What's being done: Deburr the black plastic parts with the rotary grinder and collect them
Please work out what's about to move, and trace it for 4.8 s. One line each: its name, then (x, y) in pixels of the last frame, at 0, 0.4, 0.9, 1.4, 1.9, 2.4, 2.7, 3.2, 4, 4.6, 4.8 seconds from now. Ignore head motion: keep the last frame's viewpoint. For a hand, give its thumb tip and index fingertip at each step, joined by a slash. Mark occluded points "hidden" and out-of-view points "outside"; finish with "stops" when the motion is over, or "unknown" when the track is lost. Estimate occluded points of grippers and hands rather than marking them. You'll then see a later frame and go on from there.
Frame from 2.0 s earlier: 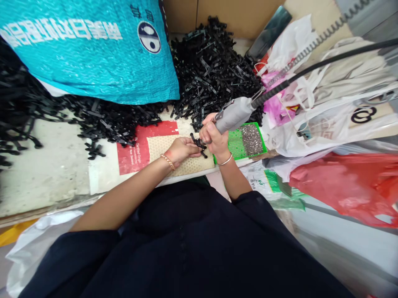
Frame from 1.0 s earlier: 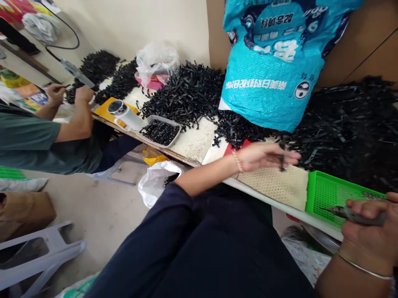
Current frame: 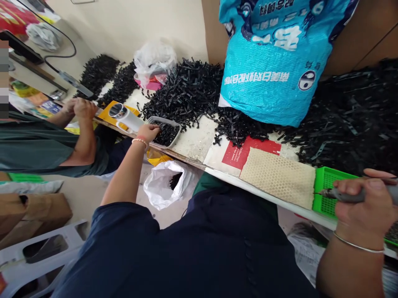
grey rotary grinder: (367, 195) (381, 191) outside outside outside stops
short black plastic strip: hidden hidden hidden hidden (190, 135) (234, 146) (233, 146) (198, 114) hidden hidden hidden
left hand: (157, 131)/(159, 130) (160, 130)/(160, 128) (204, 131)/(207, 126) (201, 129)/(197, 126) (195, 133)/(194, 131) (230, 152)/(231, 148) (232, 142)/(227, 142) (205, 114)/(204, 114) (206, 120)/(211, 114) (212, 111)/(221, 103) (210, 112)/(218, 106)
right hand: (366, 183)/(368, 175) (359, 182)/(363, 174) (356, 198)/outside (321, 179)/(359, 171) (300, 148)/(294, 141) (311, 138)/(311, 132) (322, 135)/(322, 127) (261, 143)/(251, 136) (224, 134)/(218, 131) (217, 123)/(214, 124) (216, 122)/(213, 121)

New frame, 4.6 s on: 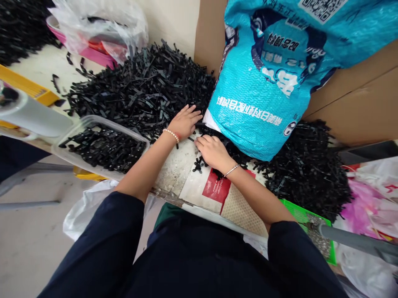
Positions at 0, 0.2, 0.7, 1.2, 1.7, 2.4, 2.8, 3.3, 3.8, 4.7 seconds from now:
left hand: (194, 125)/(205, 117) (191, 126)/(201, 121) (188, 129)/(197, 124) (184, 129)/(190, 124) (179, 130)/(185, 125) (185, 134)/(195, 129) (186, 135)/(195, 133) (192, 134)/(200, 131) (196, 127)/(205, 122) (185, 134)/(193, 128)
right hand: (201, 147)/(195, 143) (200, 145)/(193, 139) (200, 147)/(195, 143) (204, 140)/(197, 131) (181, 146)/(179, 135) (195, 144)/(190, 140) (205, 154)/(200, 145) (200, 140)/(198, 129) (203, 141)/(201, 133) (201, 144)/(199, 138)

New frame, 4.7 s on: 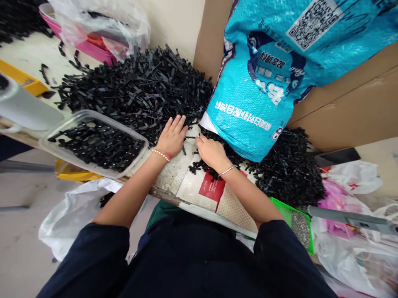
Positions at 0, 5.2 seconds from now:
left hand: (184, 134)/(191, 129) (176, 168)/(183, 164)

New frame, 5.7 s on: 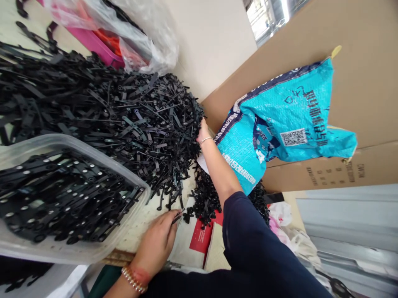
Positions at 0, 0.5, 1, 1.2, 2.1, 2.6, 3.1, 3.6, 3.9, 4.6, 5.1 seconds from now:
short black plastic strip: (178, 217) (172, 218) (173, 213) (180, 218) (237, 243) (224, 275) (225, 276) outside (249, 248) (243, 247) (244, 251)
curved black plastic strip: hidden hidden hidden (223, 208) (275, 249) (249, 274) (258, 259) (245, 273) (253, 259) (245, 246) (245, 245)
left hand: (174, 221)/(181, 214) (175, 218)/(181, 215) (177, 215)/(179, 215) (185, 223)/(186, 219) (244, 255)/(240, 235) (234, 278)/(231, 261) (234, 290)/(221, 275) outside (255, 260)/(241, 246) (248, 253)/(240, 252) (250, 253)/(239, 256)

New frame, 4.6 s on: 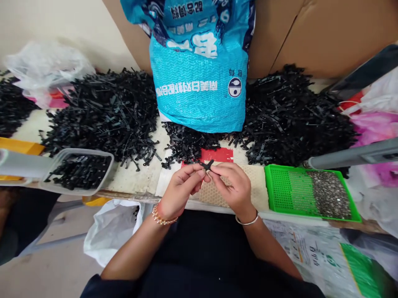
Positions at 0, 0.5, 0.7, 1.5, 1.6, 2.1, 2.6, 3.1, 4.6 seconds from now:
short black plastic strip: (204, 166) (204, 169) (199, 168) (198, 165) (199, 165) (194, 168) (203, 174) (210, 180) (208, 174)
curved black plastic strip: (210, 166) (208, 164) (206, 174) (208, 175) (210, 176) (210, 179) (212, 186) (215, 198) (212, 191)
curved black plastic strip: hidden hidden hidden (218, 146) (216, 152) (211, 163) (223, 164) (220, 168) (215, 164)
left hand: (208, 171)/(206, 174) (206, 169)/(204, 178) (203, 167)/(200, 174) (205, 170)/(205, 176) (204, 169)/(205, 174) (195, 173)/(203, 174) (209, 182)/(211, 182) (216, 189)/(213, 191) (216, 184)/(211, 184)
right hand: (213, 174)/(209, 170) (212, 180)/(202, 170) (218, 174)/(211, 162) (215, 152)/(219, 143) (212, 159)/(218, 145) (207, 171)/(207, 157) (216, 173)/(225, 161) (214, 175)/(221, 164) (209, 171)/(215, 160)

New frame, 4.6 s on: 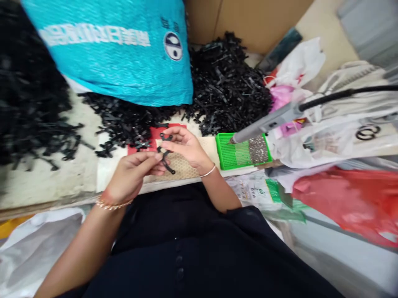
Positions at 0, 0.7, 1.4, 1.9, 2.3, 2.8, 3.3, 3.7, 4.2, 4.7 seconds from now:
short black plastic strip: (159, 150) (163, 149) (162, 143) (169, 150) (177, 158) (187, 164) (184, 155) (184, 149) (179, 148) (173, 146)
curved black plastic strip: (167, 166) (171, 166) (162, 157) (172, 167) (180, 175) (193, 179) (190, 171) (189, 166) (186, 164) (177, 162)
curved black plastic strip: (166, 138) (169, 138) (171, 133) (178, 141) (185, 147) (192, 151) (190, 146) (190, 141) (185, 139) (180, 137)
left hand: (169, 157)/(165, 159) (171, 156)/(167, 160) (166, 149)/(166, 154) (175, 158)/(172, 160) (184, 168)/(176, 166) (196, 174)/(185, 172) (193, 163)/(185, 164) (193, 157)/(185, 159) (188, 155)/(181, 160) (180, 152)/(170, 151)
right hand: (160, 146)/(167, 135) (163, 142)/(170, 134) (162, 138)/(174, 129) (170, 147)/(178, 134) (178, 156)/(184, 139) (190, 160)/(189, 146) (189, 152)/(190, 142) (189, 146)/(189, 138) (184, 144)/(185, 136) (181, 144)/(183, 138)

